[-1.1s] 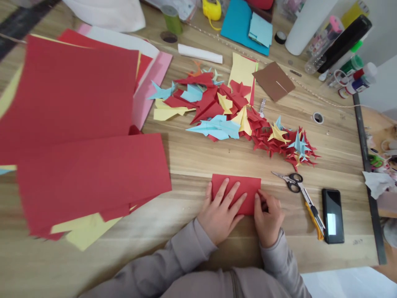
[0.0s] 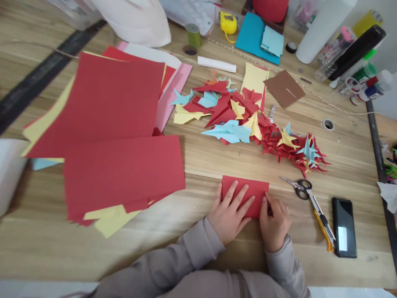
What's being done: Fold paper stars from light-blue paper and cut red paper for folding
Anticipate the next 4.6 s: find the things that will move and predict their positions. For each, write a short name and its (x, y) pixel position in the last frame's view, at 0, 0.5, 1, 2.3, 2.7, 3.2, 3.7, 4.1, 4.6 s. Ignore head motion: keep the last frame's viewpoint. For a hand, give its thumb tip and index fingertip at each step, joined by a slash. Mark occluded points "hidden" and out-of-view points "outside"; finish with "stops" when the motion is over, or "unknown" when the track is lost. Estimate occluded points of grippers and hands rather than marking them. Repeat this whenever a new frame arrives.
small folded red paper: (245, 198) (245, 197) (245, 197) (241, 193) (242, 194) (241, 193) (260, 187) stops
left hand: (251, 219)/(256, 197) (253, 221)/(255, 197) (252, 234)/(258, 203) (249, 236)/(257, 210) (252, 239)/(258, 214) (251, 235)/(258, 213) (239, 217)/(244, 200) (241, 212)/(246, 199) (249, 206)/(248, 188)
right hand: (266, 200)/(263, 195) (261, 201)/(262, 194) (262, 199)/(260, 194) (260, 197)/(259, 193) (260, 197)/(258, 193) (260, 197)/(259, 193) (256, 215)/(259, 208) (243, 216)/(244, 201) (237, 218)/(241, 206)

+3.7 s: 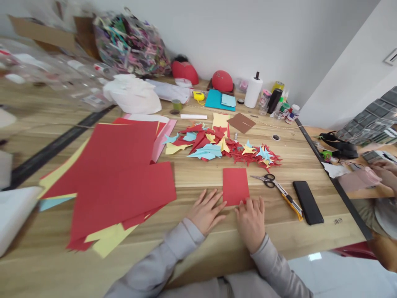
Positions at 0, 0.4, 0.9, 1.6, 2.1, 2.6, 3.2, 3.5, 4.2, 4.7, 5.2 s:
left hand: (224, 216)/(227, 203) (225, 209)/(228, 201) (230, 203)/(228, 192) (237, 196)/(230, 178) (238, 184)/(230, 170) (235, 184)/(230, 170) (234, 186)/(234, 176) (234, 186)/(237, 178) (228, 197)/(229, 190) (225, 199)/(229, 192) (224, 201)/(228, 198)
right hand: (237, 208)/(239, 204) (227, 213)/(226, 201) (223, 218)/(225, 208) (222, 219)/(224, 207) (222, 219)/(223, 205) (221, 219)/(223, 204) (234, 204)/(240, 191) (235, 205)/(240, 191) (235, 205)/(240, 191) (228, 191)/(225, 181) (228, 182)/(227, 173)

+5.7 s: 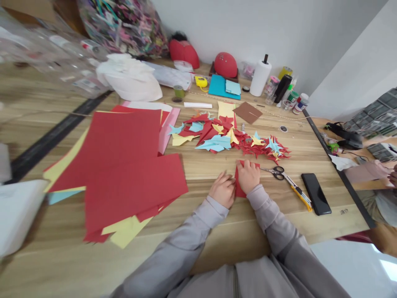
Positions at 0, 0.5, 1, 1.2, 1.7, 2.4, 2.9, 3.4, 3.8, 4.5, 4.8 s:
small folded red paper: (247, 178) (246, 185) (219, 192) (218, 192) (216, 187) stops
left hand: (235, 188)/(239, 187) (230, 188)/(232, 184) (222, 176)/(225, 171) (227, 181)/(227, 175) (236, 184)/(230, 171) (226, 175)/(229, 165) (224, 175)/(228, 165) (225, 173)/(227, 166) (225, 174)/(227, 165) (222, 174)/(224, 167) (223, 173)/(225, 167)
right hand: (241, 168)/(238, 161) (244, 180)/(245, 171) (236, 206)/(233, 201) (236, 213)/(234, 202) (234, 217)/(231, 204) (234, 210)/(231, 202) (224, 188)/(224, 180) (226, 194)/(227, 188) (234, 214)/(234, 208) (232, 193)/(228, 186) (230, 184)/(225, 177)

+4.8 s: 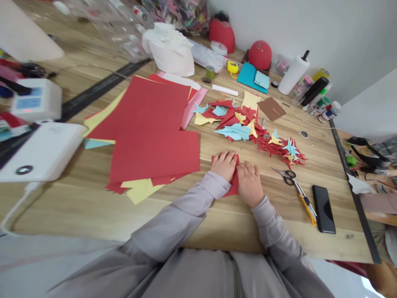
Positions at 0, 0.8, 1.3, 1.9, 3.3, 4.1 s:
yellow utility knife: (306, 202) (306, 202) (306, 202) (306, 202) (268, 205) (252, 216)
left hand: (234, 163)/(237, 158) (234, 164)/(238, 157) (236, 166)/(241, 157) (236, 166)/(242, 156) (227, 183)/(228, 174) (229, 181)/(229, 173)
right hand: (240, 175)/(236, 167) (238, 168)/(234, 161) (239, 190)/(236, 181) (241, 212)/(238, 203) (267, 218)/(266, 205) (258, 224)/(252, 212)

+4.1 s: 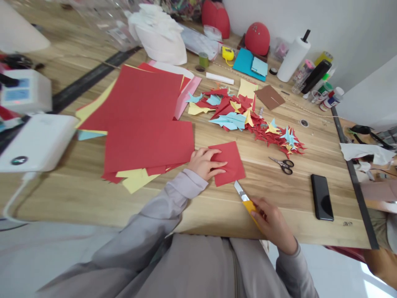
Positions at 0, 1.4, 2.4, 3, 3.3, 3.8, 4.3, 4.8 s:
yellow utility knife: (248, 204) (252, 189) stops
left hand: (225, 171)/(225, 164) (244, 160)/(239, 144) stops
right hand: (253, 212)/(248, 201) (253, 197)/(250, 185) (256, 196)/(252, 185) stops

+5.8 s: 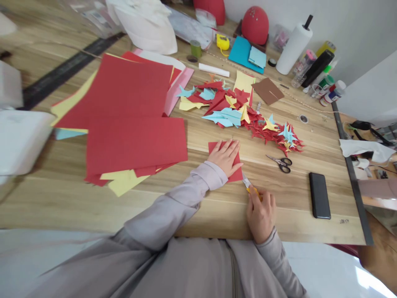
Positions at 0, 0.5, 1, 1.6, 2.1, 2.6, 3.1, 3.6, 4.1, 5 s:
yellow utility knife: (251, 188) (252, 185) (250, 181) (250, 175) (249, 172) (249, 169) (248, 165) (248, 162) (248, 160) (252, 154)
right hand: (252, 196)/(250, 186) (254, 192)/(251, 183) (253, 186)/(250, 178) (250, 182)/(248, 173) (251, 178)/(248, 170) (250, 174)/(248, 166) (250, 171)/(248, 163) (249, 167)/(247, 160) (248, 164)/(247, 156) (253, 160)/(253, 152)

